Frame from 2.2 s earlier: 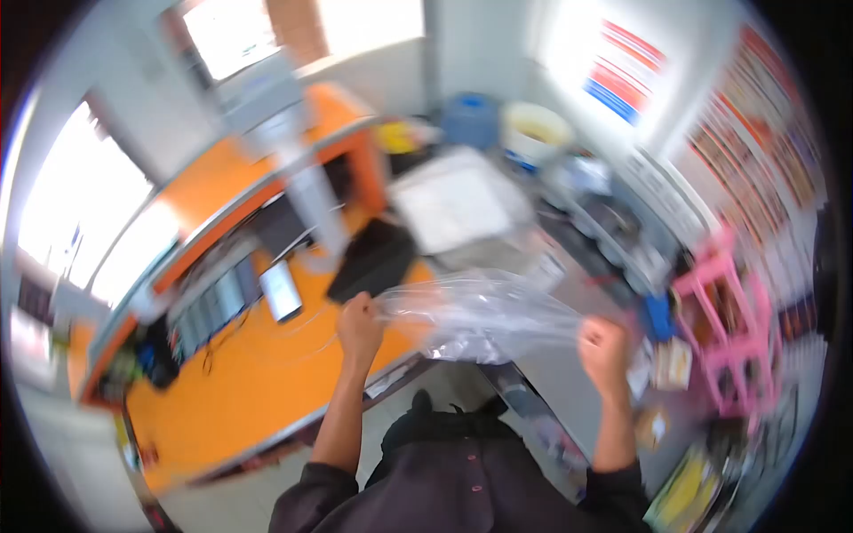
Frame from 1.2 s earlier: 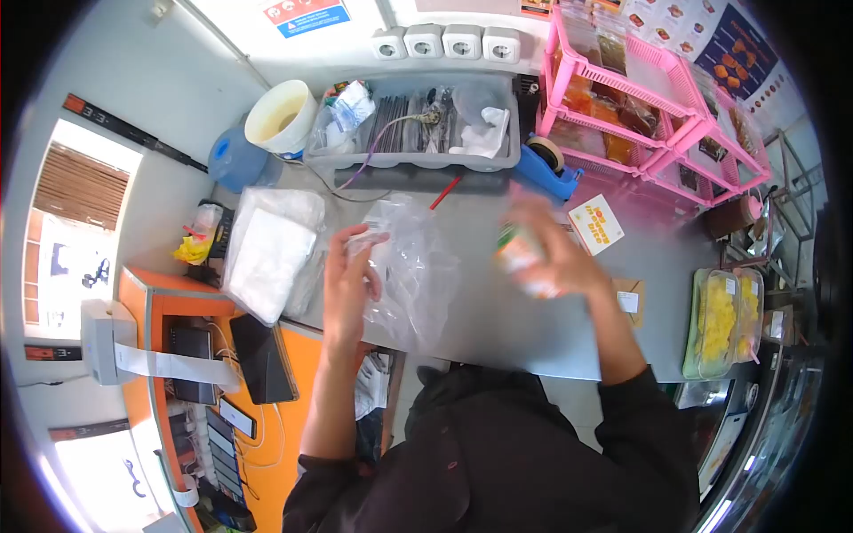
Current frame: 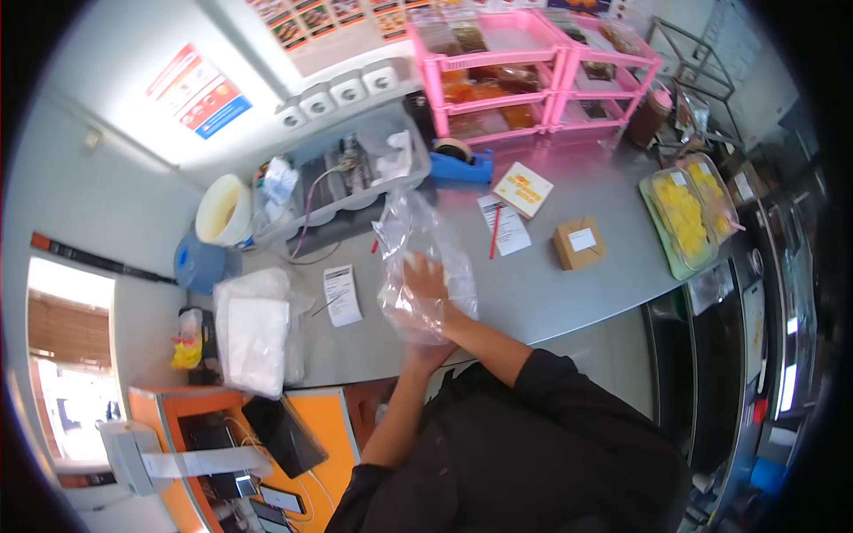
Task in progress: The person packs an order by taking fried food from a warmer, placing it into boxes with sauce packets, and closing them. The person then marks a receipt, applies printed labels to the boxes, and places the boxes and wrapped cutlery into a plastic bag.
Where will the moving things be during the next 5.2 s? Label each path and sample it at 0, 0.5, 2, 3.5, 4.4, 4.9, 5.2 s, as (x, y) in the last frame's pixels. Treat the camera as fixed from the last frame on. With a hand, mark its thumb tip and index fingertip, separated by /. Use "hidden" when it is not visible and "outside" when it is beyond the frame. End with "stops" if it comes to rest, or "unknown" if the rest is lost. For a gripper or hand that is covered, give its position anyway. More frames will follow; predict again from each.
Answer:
clear plastic carrier bag: (424, 270) (417, 274) (451, 313) (442, 320) (448, 331) (436, 317) (440, 327)
white food box with yellow lettering: (416, 304) (423, 291) (401, 307) (404, 320) stops
white food box with yellow lettering: (522, 189) (522, 189) (522, 189) (478, 234) (447, 325) (474, 305) (464, 315)
left hand: (421, 315)/(442, 308) (372, 241)/(372, 243) (426, 321)/(422, 298) (391, 338)/(392, 318) (463, 332)/(448, 314) (344, 370)/(359, 320) (399, 350)/(399, 312)
right hand: (401, 311)/(395, 279) (408, 327)/(390, 295) (499, 298)/(500, 293) (491, 268)/(462, 206) (517, 358)/(536, 340) (540, 327)/(559, 309) (453, 342)/(441, 323)

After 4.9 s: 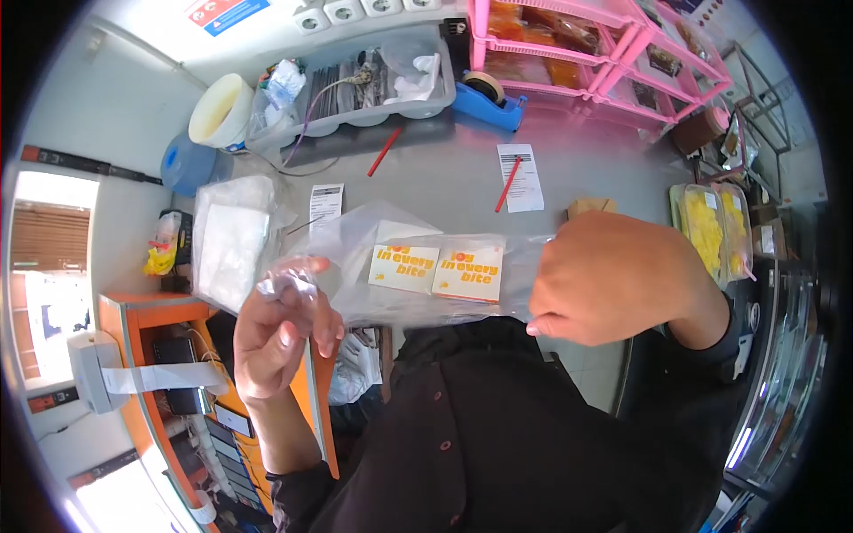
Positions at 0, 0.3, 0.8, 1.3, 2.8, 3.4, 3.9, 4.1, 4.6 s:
clear plastic carrier bag: (420, 270) (426, 278) (433, 280) (425, 270) (445, 265) (403, 219) (383, 241) (389, 223) (389, 223)
white food box with yellow lettering: (404, 259) (404, 259) (404, 259) (393, 271) hidden (372, 242) stops
white food box with yellow lettering: (469, 269) (454, 268) (454, 277) (436, 247) stops
small brown box with white label: (592, 209) (592, 209) (592, 209) (592, 209) (418, 278) (396, 239) stops
long white label strip: (165, 377) (165, 377) (165, 377) (165, 377) (165, 377) (165, 377) (165, 377) (165, 377) (141, 367)
left hand: (286, 327)/(321, 260) (366, 303)/(377, 256) (385, 317)/(394, 262) (361, 307)/(363, 245) (313, 297)/(350, 252) (230, 246)/(243, 205) (177, 333)/(174, 319) (156, 386)/(152, 397) (151, 403)/(148, 401)
right hand: (541, 321)/(569, 304) (435, 296)/(426, 271) (455, 309)/(430, 249) (386, 296)/(369, 256) (399, 300)/(380, 249) (459, 308)/(484, 282) (359, 325)/(337, 287) (266, 326)/(246, 291) (146, 412)/(139, 410)

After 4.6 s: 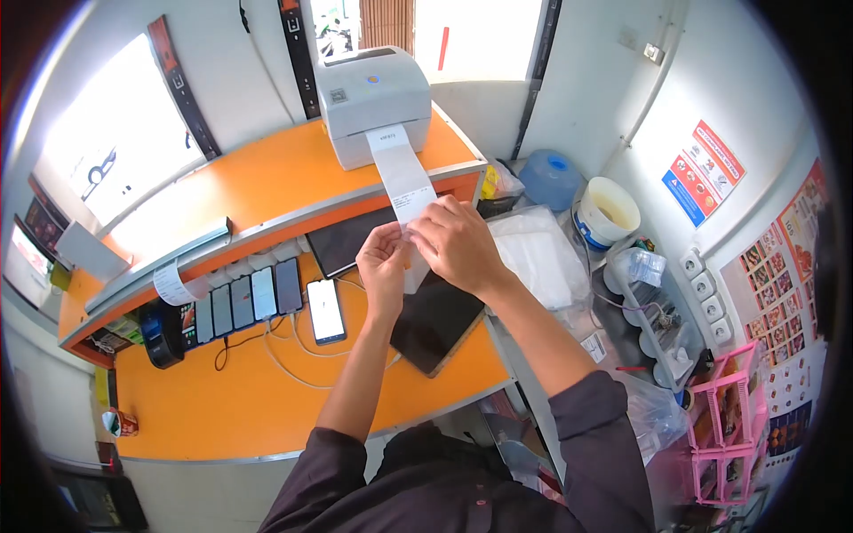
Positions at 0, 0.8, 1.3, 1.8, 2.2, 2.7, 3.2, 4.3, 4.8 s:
white printed sticker label: (413, 207) (525, 162) (715, 398) (722, 430) (731, 365) (712, 328) (674, 366) hidden hidden
black cutlery in clear wrapper: hidden hidden hidden (671, 297) (689, 285) (668, 344) (628, 383) (625, 400) (624, 403)
long white label strip: (407, 193) (398, 225) stops
left hand: (405, 235)/(402, 227) (385, 243)/(367, 232) (668, 315)/(671, 310) (686, 293)/(685, 289) (725, 267)/(726, 262) (711, 310)/(713, 311) (676, 358)/(683, 349) (677, 367)/(677, 374) (682, 369)/(679, 354)
right hand: (420, 242)/(420, 229) (534, 165)/(529, 168) (715, 393)/(716, 380) (732, 432)/(725, 430) (739, 375)/(739, 367) (704, 350)/(720, 340) (649, 408)/(668, 389) (649, 413)/(650, 406) (640, 424)/(634, 434)

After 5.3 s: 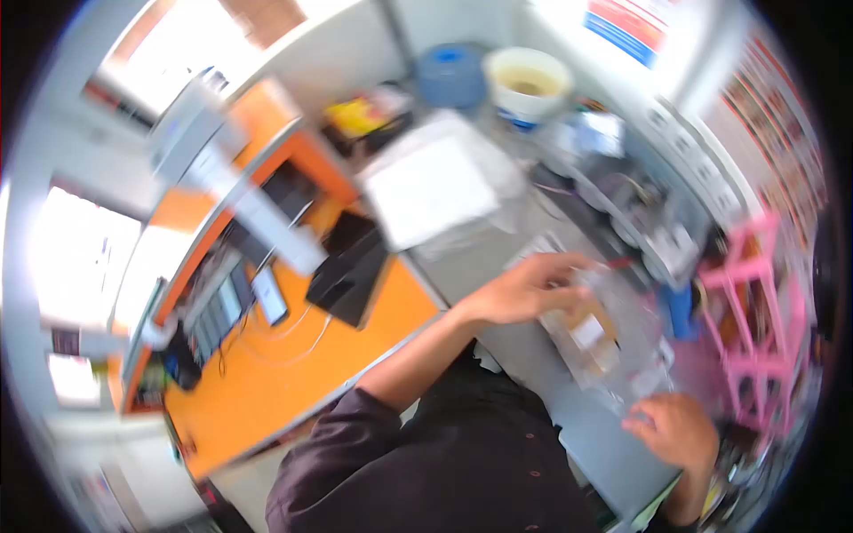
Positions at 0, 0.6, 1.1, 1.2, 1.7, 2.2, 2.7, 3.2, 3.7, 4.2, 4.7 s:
clear plastic carrier bag: (606, 340) (605, 317) (635, 337) (631, 328) (632, 314) (617, 346) (647, 345) (644, 315) (650, 315) (648, 320) (670, 310)
thin disposable plastic glove: hidden hidden hidden hidden hidden hidden hidden (688, 239) (691, 227) (731, 191) (700, 281)
left hand: (581, 296)/(594, 268) (448, 252)/(443, 211) (620, 327)/(630, 310) (627, 323)/(631, 314) (613, 345)/(630, 315) (563, 340)/(576, 280) (618, 307)/(618, 302) (600, 293)/(610, 280) (600, 287)/(606, 282) (599, 294)/(604, 251) (657, 245)/(653, 256)
right hand: (625, 430)/(639, 421) (687, 362)/(689, 328) (630, 378)/(675, 348) (630, 361)/(660, 340) (663, 394)/(659, 385) (642, 399)/(653, 383) (657, 409)/(659, 404) (679, 254)/(681, 252) (700, 237)/(704, 239) (763, 200)/(764, 194) (747, 267)/(744, 259)

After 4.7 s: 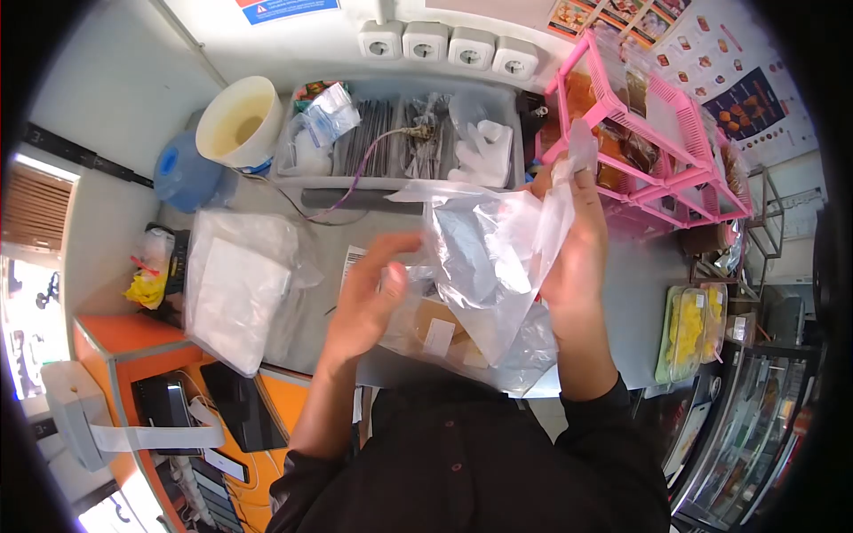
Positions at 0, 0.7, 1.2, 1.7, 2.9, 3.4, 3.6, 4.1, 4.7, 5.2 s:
clear plastic carrier bag: (467, 340) (479, 363) (477, 350) (440, 347) (434, 341) (438, 319) (447, 324) (441, 330) stops
thin disposable plastic glove: (500, 253) (483, 213) (567, 266) (447, 294) hidden hidden hidden hidden hidden hidden
left hand: (405, 261)/(425, 252) (459, 218)/(439, 194) (438, 309)/(405, 268) (363, 342)/(366, 333) (426, 383)/(412, 299) (429, 323)/(432, 304) (395, 336)/(412, 325) (262, 466)/(246, 454) outside (338, 523)/(292, 476)
right hand: (572, 173)/(559, 165) (495, 266)/(514, 229) (545, 308)/(542, 301) (411, 295)/(407, 297) (439, 360)/(425, 339) (514, 372)/(505, 348) (568, 375)/(562, 356) (444, 525)/(430, 502) outside (402, 523)/(395, 509)

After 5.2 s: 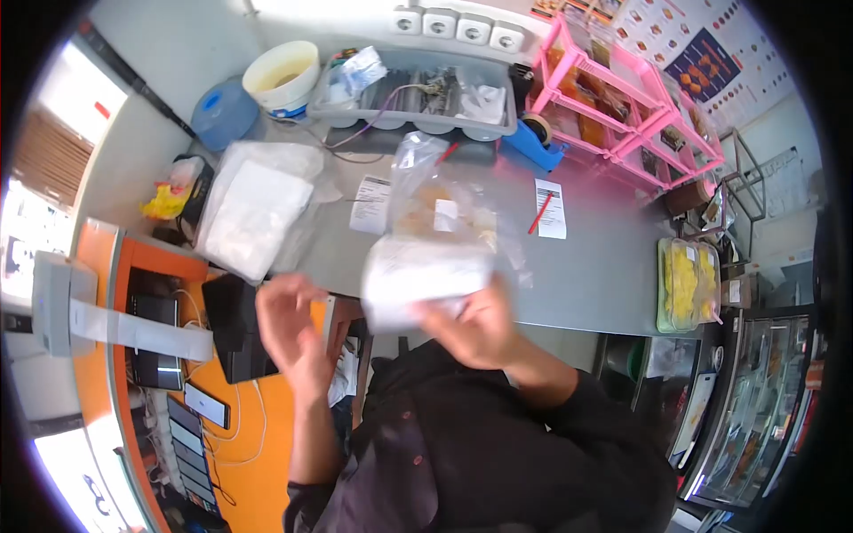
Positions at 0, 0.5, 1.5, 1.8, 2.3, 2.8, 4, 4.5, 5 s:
clear plastic carrier bag: (446, 213) (447, 226) (453, 198) (453, 200) (450, 202) (455, 206) (439, 235) (447, 238) (457, 229)
curled paper receipt: (424, 277) (440, 185) (439, 190) (432, 194) (434, 197) (460, 183) hidden hidden hidden
left hand: (339, 322)/(297, 272) (403, 183)/(398, 160) (431, 158)/(424, 134) (433, 167)/(422, 137) (413, 165)/(410, 137) (455, 168)/(451, 163) (472, 239)/(461, 195) (458, 240)/(460, 208) (472, 232)/(477, 212)
right hand: (420, 311)/(413, 283) (451, 226)/(444, 224) (445, 225)/(425, 211) (432, 240)/(414, 221) (450, 237)/(433, 214) (477, 181)/(476, 164) (448, 232)/(442, 190) (439, 232)/(434, 209) (466, 200)/(462, 190)

